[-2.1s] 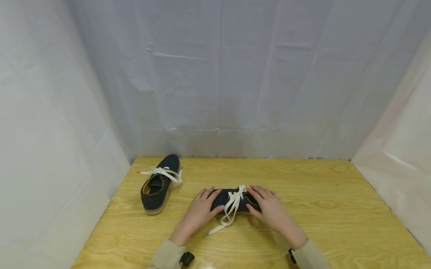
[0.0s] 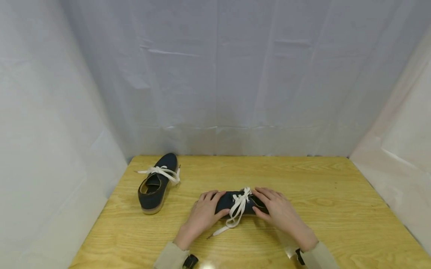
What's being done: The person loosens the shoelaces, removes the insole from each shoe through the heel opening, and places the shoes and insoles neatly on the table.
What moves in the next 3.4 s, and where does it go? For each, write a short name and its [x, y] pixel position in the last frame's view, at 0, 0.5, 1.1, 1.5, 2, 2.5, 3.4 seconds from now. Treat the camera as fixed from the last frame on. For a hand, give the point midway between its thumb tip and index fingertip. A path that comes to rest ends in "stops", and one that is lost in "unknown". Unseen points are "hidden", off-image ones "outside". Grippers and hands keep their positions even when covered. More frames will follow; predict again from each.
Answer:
right hand: [245, 197] [246, 197] [245, 197] [240, 194] [234, 204] [232, 202] [240, 186]

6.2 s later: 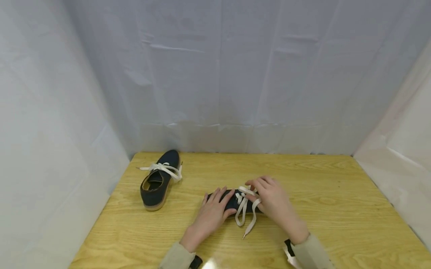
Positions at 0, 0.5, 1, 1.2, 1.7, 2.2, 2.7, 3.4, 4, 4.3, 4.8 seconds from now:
right hand: [239, 189] [244, 187] [249, 182] [251, 181] [252, 176] [243, 189] [245, 189] [248, 182] [248, 186] [245, 194] [253, 205]

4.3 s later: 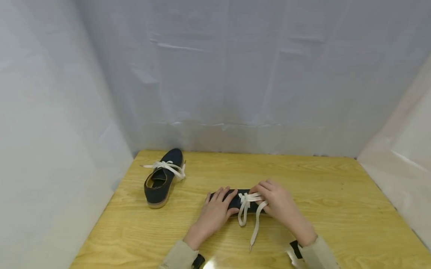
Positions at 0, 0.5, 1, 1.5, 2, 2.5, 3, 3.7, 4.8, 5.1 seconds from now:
white shoelace: [249, 200] [252, 207] [252, 210] [250, 205] [248, 200] stops
right hand: [247, 194] [256, 205] [262, 202] [245, 191] [246, 186] [255, 173] [245, 183] [256, 176] [246, 193] [245, 194]

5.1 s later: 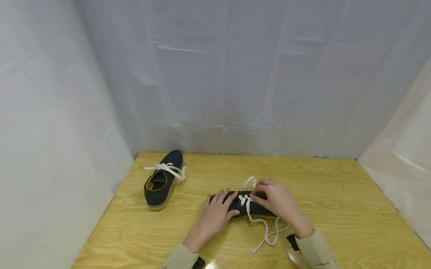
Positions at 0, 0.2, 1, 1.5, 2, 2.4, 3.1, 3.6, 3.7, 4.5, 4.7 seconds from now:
right hand: [245, 195] [245, 195] [248, 188] [249, 189] [251, 186] [250, 187] [256, 181] [253, 186] [252, 189] [261, 176] [258, 178]

